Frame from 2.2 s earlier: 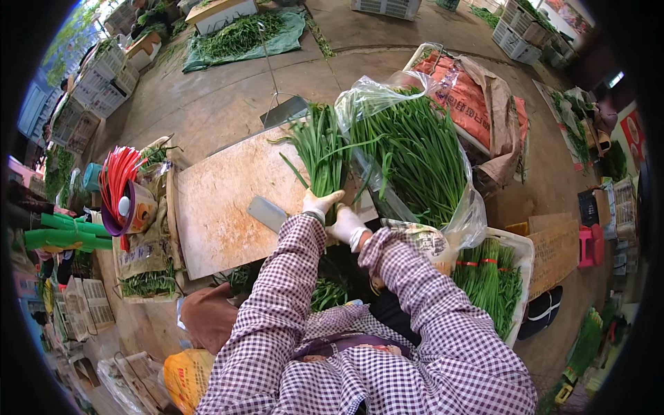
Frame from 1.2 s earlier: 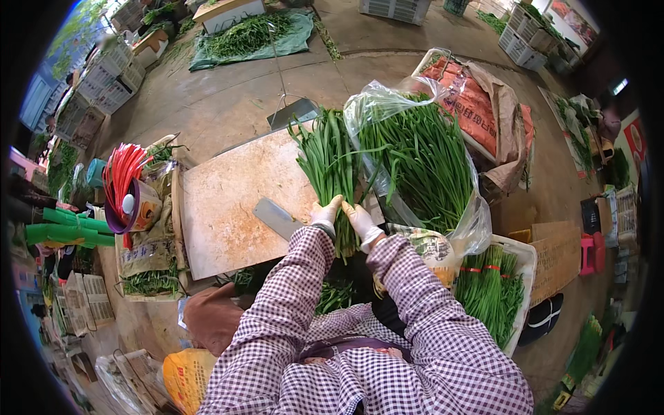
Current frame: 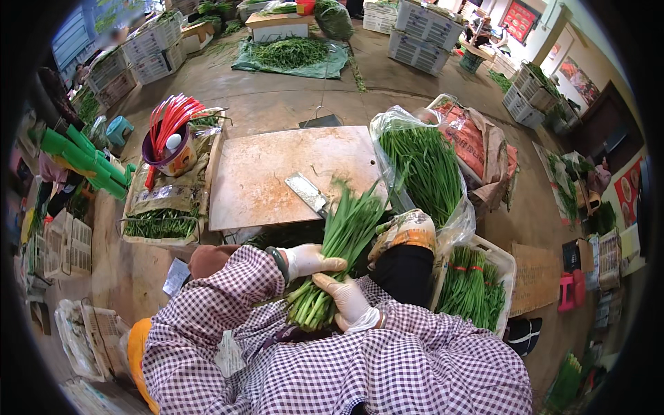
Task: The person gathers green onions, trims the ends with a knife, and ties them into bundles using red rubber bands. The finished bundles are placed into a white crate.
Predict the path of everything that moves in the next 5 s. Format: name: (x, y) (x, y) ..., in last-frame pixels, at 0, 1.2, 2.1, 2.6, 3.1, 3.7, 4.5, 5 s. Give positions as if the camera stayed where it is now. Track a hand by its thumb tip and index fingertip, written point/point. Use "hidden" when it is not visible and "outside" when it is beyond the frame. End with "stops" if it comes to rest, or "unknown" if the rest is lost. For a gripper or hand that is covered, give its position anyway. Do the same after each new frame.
bunch of green onions: (340, 249) (332, 191) (336, 185) (363, 218) (361, 228) (384, 208) (373, 202) (331, 175)
left hand: (346, 265)/(339, 261) (343, 216)/(344, 205) (257, 202)/(262, 196) (312, 218)/(305, 199) (319, 283)/(318, 265) (292, 241)/(288, 229) (333, 260)/(331, 250) (354, 189)/(380, 179)
right hand: (319, 273)/(316, 267) (334, 248)/(353, 217) (407, 176)/(393, 164) (403, 190)/(391, 183) (414, 180)/(394, 176) (438, 175)/(418, 169) (427, 187)/(413, 175) (405, 199)/(394, 168)

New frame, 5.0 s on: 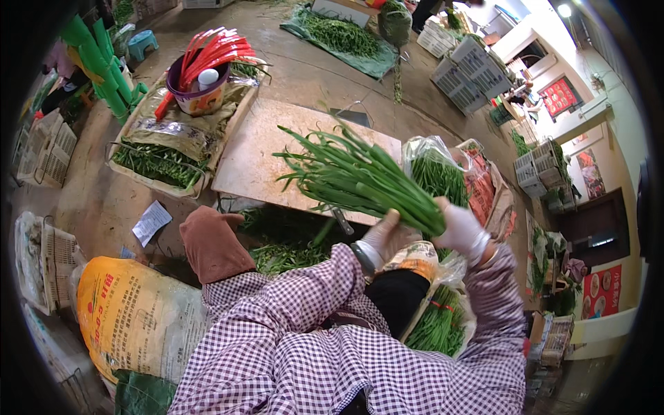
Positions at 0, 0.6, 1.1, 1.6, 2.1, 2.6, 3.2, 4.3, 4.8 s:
bunch of green onions: (371, 185) (393, 123) (390, 145) (427, 157) (403, 214) (406, 214) (412, 216) stops
left hand: (395, 210)/(414, 207) (401, 157)/(397, 141) (399, 174)/(398, 159) (379, 159)/(374, 142) (347, 198)/(353, 202) (351, 222)/(348, 201) (334, 226)/(334, 221) (329, 233)/(330, 230) (342, 233)/(342, 231)
right hand: (433, 235)/(433, 203) (363, 195)/(372, 174) (379, 174)/(393, 150) (417, 161)/(421, 152) (428, 197)/(424, 197) (435, 199)/(432, 196) stops

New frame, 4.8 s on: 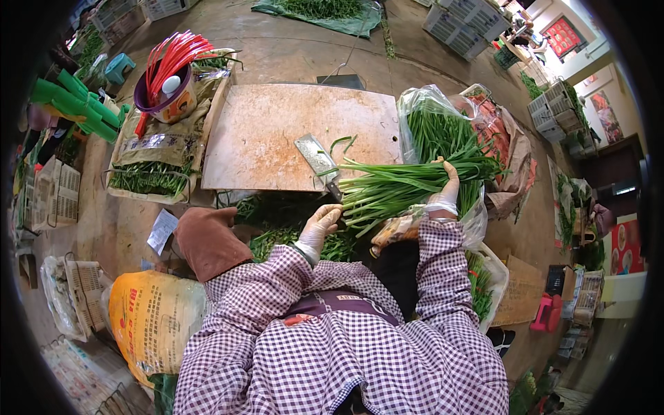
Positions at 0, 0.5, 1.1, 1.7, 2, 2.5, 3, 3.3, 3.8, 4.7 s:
bunch of green onions: (417, 185) (414, 178) (427, 176) (413, 186) (405, 188) (422, 188) (429, 188) (422, 191) (423, 190) (414, 193)
left hand: (338, 210)/(340, 207) (348, 209)/(351, 204) (318, 213)/(324, 217) (346, 215)/(357, 203) (332, 224)/(359, 219) (334, 234)/(322, 249) (341, 219)/(343, 208) (359, 219)/(364, 210) (341, 226)/(345, 215) (348, 223)/(349, 209)
right hand: (446, 163)/(442, 159) (436, 163)/(435, 157) (456, 158)/(453, 151) (445, 171)/(437, 167) (440, 167)/(430, 159) (460, 166)/(446, 153) (461, 170)/(450, 159) (450, 165)/(439, 154) (452, 164)/(443, 154) (441, 165)/(432, 155)

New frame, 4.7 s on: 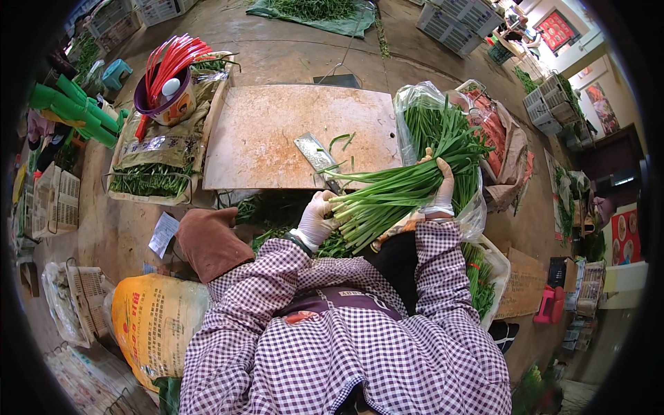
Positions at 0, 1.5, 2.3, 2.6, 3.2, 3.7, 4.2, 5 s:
left hand: (349, 218)/(349, 204) (319, 228)/(318, 229) (324, 222)/(322, 226) (340, 224)/(340, 227) (330, 224)/(328, 213) (337, 206)/(337, 206) (341, 212)/(342, 207) (336, 229)/(337, 223)
right hand: (438, 159)/(429, 149) (434, 156)/(434, 144) (438, 157)/(434, 149) (441, 158)/(435, 151) (452, 161)/(445, 157) (444, 165)/(437, 163) (442, 166)/(434, 160) (447, 165)/(442, 161)

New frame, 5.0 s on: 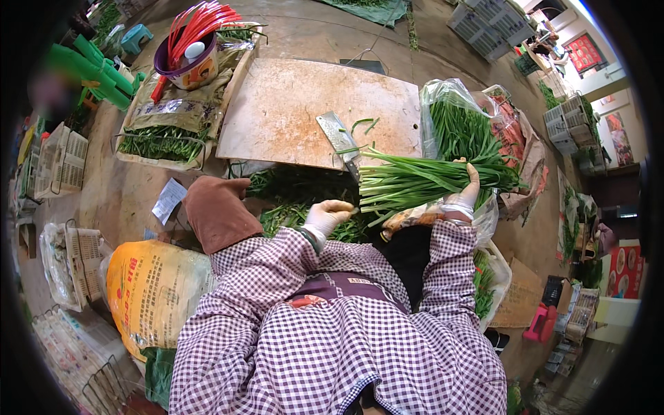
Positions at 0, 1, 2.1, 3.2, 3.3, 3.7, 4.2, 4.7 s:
bunch of green onions: (436, 181) (426, 180) (451, 192) (441, 191) stops
left hand: (350, 213)/(351, 207) (357, 217)/(359, 212) (355, 225)/(363, 202) (372, 202)/(365, 184) (372, 203)/(365, 185) (340, 200)/(334, 197) (356, 191)/(355, 187) (332, 203)/(325, 199)
right hand: (468, 164)/(464, 159) (463, 163)/(456, 151) (483, 175)/(475, 148) (468, 175)/(457, 147) (468, 174)/(457, 147) (475, 175)/(466, 146) (469, 177)/(460, 145) (453, 186)/(444, 160)

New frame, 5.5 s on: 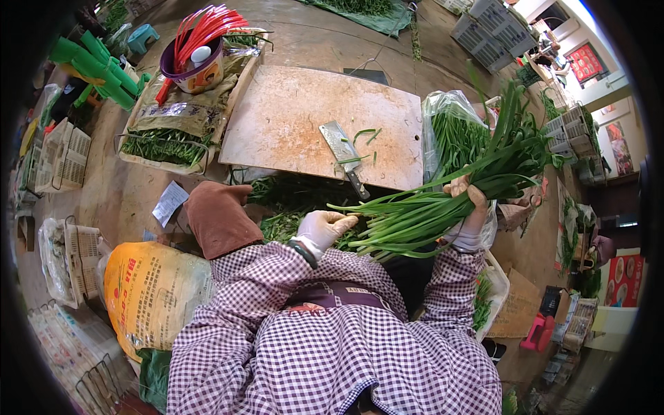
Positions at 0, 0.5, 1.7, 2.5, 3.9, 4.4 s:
bunch of green onions: (448, 201) (450, 203) (431, 200) (428, 202) (437, 203) (435, 214)
left hand: (352, 220)/(348, 222) (346, 223)/(346, 218) (356, 213)/(346, 190) (363, 205)/(367, 197) (352, 228)/(359, 208) (357, 227)/(374, 212)
right hand: (472, 187)/(464, 171) (485, 188)/(477, 163) (476, 186)/(470, 162) (465, 182)/(458, 172) (477, 184)/(470, 163) (480, 191)/(473, 173)

